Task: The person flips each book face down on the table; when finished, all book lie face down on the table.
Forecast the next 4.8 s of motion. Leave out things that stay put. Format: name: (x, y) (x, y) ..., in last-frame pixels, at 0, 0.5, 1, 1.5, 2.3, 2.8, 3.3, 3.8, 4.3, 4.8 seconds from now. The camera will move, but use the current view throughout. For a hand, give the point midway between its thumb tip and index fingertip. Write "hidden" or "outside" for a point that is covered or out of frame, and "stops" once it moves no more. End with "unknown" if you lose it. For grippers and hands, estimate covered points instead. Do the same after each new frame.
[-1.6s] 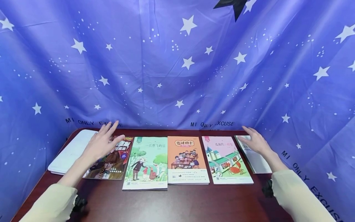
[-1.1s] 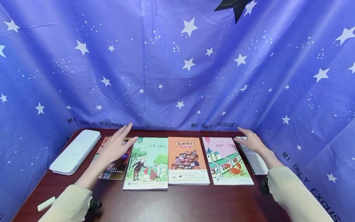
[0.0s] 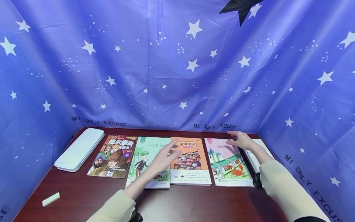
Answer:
pink book with crab cover: (229, 161) (229, 161) (229, 161) (229, 161) (230, 166) (231, 168) (231, 168) (231, 168) (229, 169) (225, 164)
left hand: (182, 144) (202, 163) (216, 186) (215, 188) (214, 186) (213, 185) (212, 184) (215, 185) (218, 184) (209, 173)
right hand: (230, 137) (228, 140) (229, 142) (229, 145) (230, 150) (230, 150) (231, 151) (231, 152) (232, 149) (235, 142)

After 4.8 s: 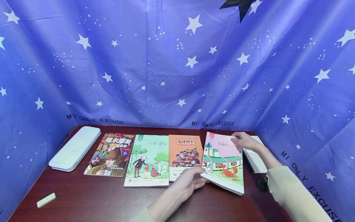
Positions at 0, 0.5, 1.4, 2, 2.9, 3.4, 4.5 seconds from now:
pink book with crab cover: (224, 161) (212, 155) (190, 147) (181, 146) (178, 143) (177, 139) (179, 133)
left hand: (208, 171) (190, 158) (162, 145) (152, 141) (148, 139) (145, 135) (145, 135)
right hand: (233, 140) (230, 138) (216, 139) (211, 140) (209, 138) (210, 139) (214, 135)

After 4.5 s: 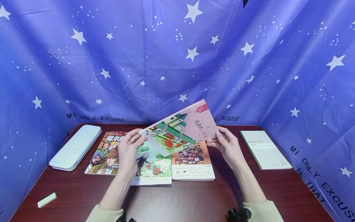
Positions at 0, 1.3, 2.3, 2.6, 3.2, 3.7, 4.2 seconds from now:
pink book with crab cover: (180, 129) (181, 133) (185, 137) (185, 136) (186, 135) (189, 135) (191, 141)
left hand: (145, 133) (145, 131) (148, 132) (147, 131) (150, 132) (156, 133) (161, 132)

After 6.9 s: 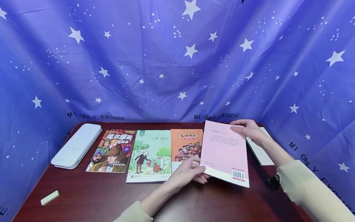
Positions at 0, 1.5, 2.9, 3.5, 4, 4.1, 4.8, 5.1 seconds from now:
left hand: (209, 167) (224, 171) (219, 162) (202, 160) (185, 161) (182, 161) (171, 171) (171, 177)
right hand: (234, 127) (232, 131) (225, 126) (206, 126) (195, 132) (194, 133) (195, 138) (195, 140)

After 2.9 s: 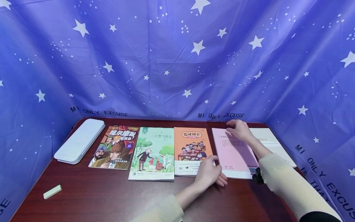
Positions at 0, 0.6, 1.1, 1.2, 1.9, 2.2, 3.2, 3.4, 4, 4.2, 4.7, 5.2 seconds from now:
orange book with classroom cover: (194, 151) (194, 151) (194, 151) (194, 151) (195, 154) (196, 157) (196, 165) (196, 165) (197, 165) (197, 165) (197, 166) (192, 160)
left hand: (223, 163) (206, 160) (189, 160) (186, 161) (174, 171) (174, 177) (175, 183) (175, 183) (180, 182) (182, 183) (185, 180) (169, 166)
right hand: (230, 126) (210, 125) (199, 131) (198, 132) (199, 137) (199, 139) (201, 146) (201, 146) (201, 147) (201, 148) (202, 148) (206, 137)

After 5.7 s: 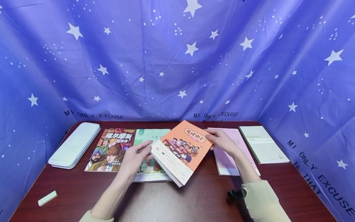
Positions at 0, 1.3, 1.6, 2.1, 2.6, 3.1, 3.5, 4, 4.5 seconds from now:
orange book with classroom cover: (183, 151) (179, 142) (179, 140) (179, 135) (179, 128) (180, 126) (180, 129) (180, 134) (183, 137)
left hand: (153, 145) (145, 136) (145, 136) (144, 134) (143, 131) (143, 130) (143, 131) (143, 132) (146, 132)
right hand: (206, 134) (209, 136) (210, 137) (210, 134) (213, 130) (214, 127) stops

